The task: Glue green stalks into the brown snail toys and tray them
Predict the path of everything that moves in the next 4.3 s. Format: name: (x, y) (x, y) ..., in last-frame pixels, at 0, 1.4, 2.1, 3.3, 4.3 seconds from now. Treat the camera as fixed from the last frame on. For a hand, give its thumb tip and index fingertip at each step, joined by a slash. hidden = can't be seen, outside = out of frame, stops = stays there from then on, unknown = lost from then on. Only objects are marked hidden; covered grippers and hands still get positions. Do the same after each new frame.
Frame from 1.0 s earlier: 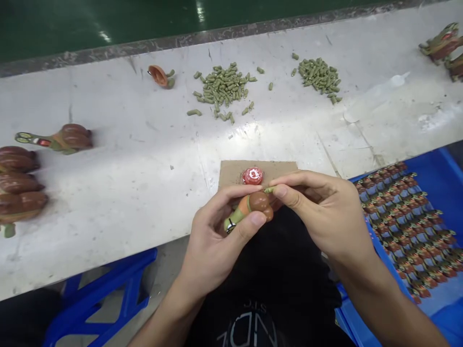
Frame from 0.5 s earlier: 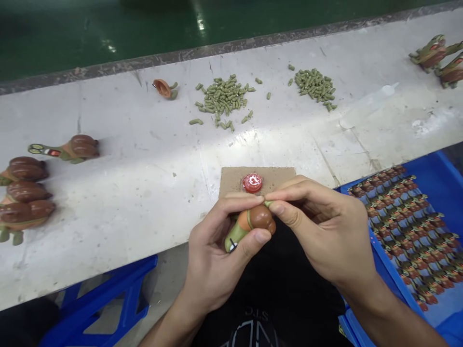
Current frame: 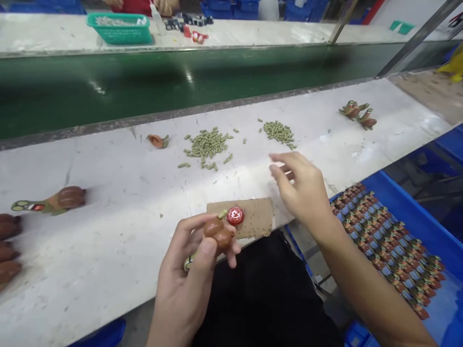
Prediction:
brown snail toy: (216, 236) (219, 240) (213, 258) (208, 261) (228, 244)
small green stalk: (222, 214) (222, 217) (217, 232) (214, 240) (231, 223)
small green stalk: hidden (248, 242) (249, 216) (241, 218) (247, 233)
left hand: (212, 231)/(216, 224) (245, 233)/(237, 236) (231, 248)/(218, 239) (219, 252)/(213, 240) (239, 248)/(240, 244)
right hand: (271, 167)/(262, 162) (249, 243)/(242, 251) (254, 218)/(245, 221) (248, 217)/(240, 221) (242, 234)/(246, 234)

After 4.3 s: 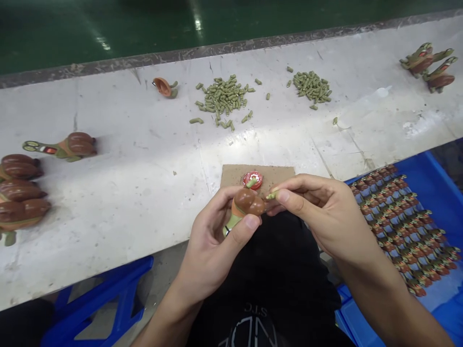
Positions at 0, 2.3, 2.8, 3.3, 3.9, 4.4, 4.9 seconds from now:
brown snail toy: (246, 205) (431, 313) hidden hidden hidden hidden hidden
brown snail toy: (74, 147) (74, 147) (74, 147) (74, 147) (113, 158) (230, 233) (235, 226)
small green stalk: hidden hidden hidden hidden (246, 124) (252, 178) (262, 210)
right hand: (266, 195)/(269, 197) (415, 302)/(424, 303) unknown

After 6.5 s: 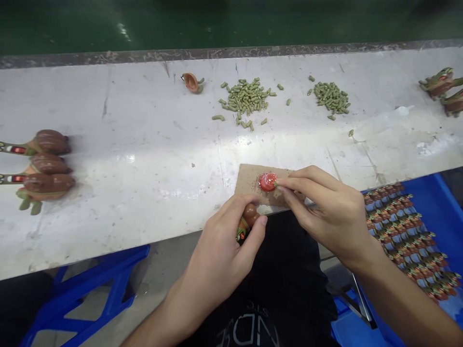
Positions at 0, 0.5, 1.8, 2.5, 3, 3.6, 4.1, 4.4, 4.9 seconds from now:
brown snail toy: (247, 220) (245, 218) (268, 213) (272, 223) (242, 195) (234, 199) (262, 199) (264, 202) (260, 211)
small green stalk: (275, 182) (287, 178) (292, 199) (298, 210) (262, 175) (251, 179) (278, 178) (280, 183) (274, 187)
left hand: (260, 216)/(265, 206) (258, 217)/(263, 203) (287, 213)/(283, 201) (297, 231)/(297, 218) (252, 188)/(253, 182) (256, 197)/(244, 185) (292, 201)/(276, 193) (293, 210)/(279, 195) (279, 213)/(275, 194)
right hand: (283, 185)/(273, 188) (290, 177)/(286, 180) (290, 199)/(292, 199) (298, 210)/(297, 213) (321, 141)/(312, 132) (328, 125)/(315, 130) (296, 215)/(298, 209) (295, 218)/(302, 214) (288, 216)/(291, 204)

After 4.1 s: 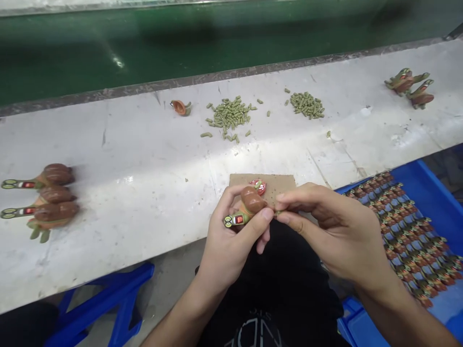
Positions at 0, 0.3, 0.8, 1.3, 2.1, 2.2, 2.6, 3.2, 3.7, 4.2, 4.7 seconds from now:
brown snail toy: (250, 204) (252, 207) (250, 215) (246, 217) (245, 218) (245, 217) (244, 217) (240, 209) (251, 210) (256, 219) (272, 229)
small green stalk: (259, 184) (262, 189) (258, 192) (253, 196) (247, 202) (247, 201) (246, 201) (239, 190) (252, 193) (263, 205) (278, 215)
small green stalk: (277, 213) (277, 214) (276, 214) (268, 214) (261, 187) (263, 187) (261, 188) (270, 197) (271, 201) (269, 209) (285, 218)
left hand: (273, 203)/(260, 197) (276, 211)/(262, 199) (266, 215)/(258, 199) (262, 217)/(252, 200) (254, 217)/(248, 207) (253, 217)/(248, 207) (252, 216)/(247, 207) (259, 212)/(256, 209) (266, 211)/(263, 221) (270, 224)/(268, 214) (285, 236)/(286, 223)
right hand: (277, 215)/(273, 210) (278, 219)/(278, 213) (273, 217)/(271, 206) (269, 212)/(268, 213) (267, 186)/(263, 197) (269, 187)/(264, 198) (269, 188)/(263, 197) (267, 194)/(267, 197) (266, 205)/(269, 201) (273, 208)/(265, 212) (292, 218)/(283, 223)

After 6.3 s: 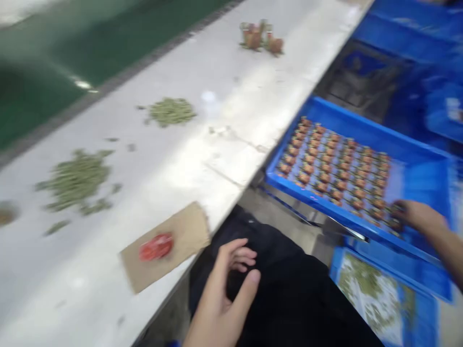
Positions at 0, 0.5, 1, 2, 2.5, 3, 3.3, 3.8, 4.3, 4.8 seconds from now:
brown snail toy: outside outside outside outside outside (151, 343) outside (160, 308) (159, 311) (124, 339)
small green stalk: hidden hidden hidden (54, 316) outside (153, 321) (149, 321) (138, 263) (142, 266) (112, 302)
left hand: (250, 262)/(245, 244) outside outside outside (147, 331)/outside (170, 311)/outside (157, 317)/outside (153, 305)/(144, 315) (152, 308)/(139, 314) (140, 340)/outside

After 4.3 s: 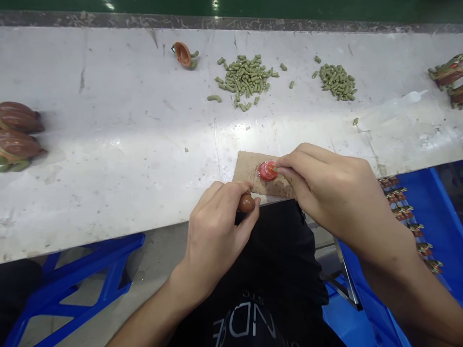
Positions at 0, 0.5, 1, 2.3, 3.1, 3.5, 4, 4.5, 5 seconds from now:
brown snail toy: (246, 204) (240, 201) (270, 204) (273, 210) (289, 190) (237, 174) (239, 179) (236, 180) (235, 180)
small green stalk: (273, 168) (294, 173) (290, 186) (285, 198) (299, 175) (245, 161) (249, 169) stops
translucent glue bottle: (388, 110) (388, 110) (388, 110) (388, 110) (388, 110) (388, 110) (318, 174) (310, 181) (311, 182)
left hand: (250, 199)/(256, 195) (257, 210)/(250, 192) (282, 203)/(279, 196) (288, 223)/(285, 203) (277, 196)/(278, 179) (240, 171)/(232, 168) (246, 183)/(244, 171) (251, 185)/(248, 173) (250, 184)/(248, 173)
right hand: (289, 170)/(278, 179) (288, 167)/(292, 174) (287, 181)/(291, 184) (293, 196)/(283, 204) (304, 170)/(299, 171) (362, 117)/(377, 114) (313, 185)/(311, 172) (303, 190)/(304, 186) (303, 190)/(306, 190)

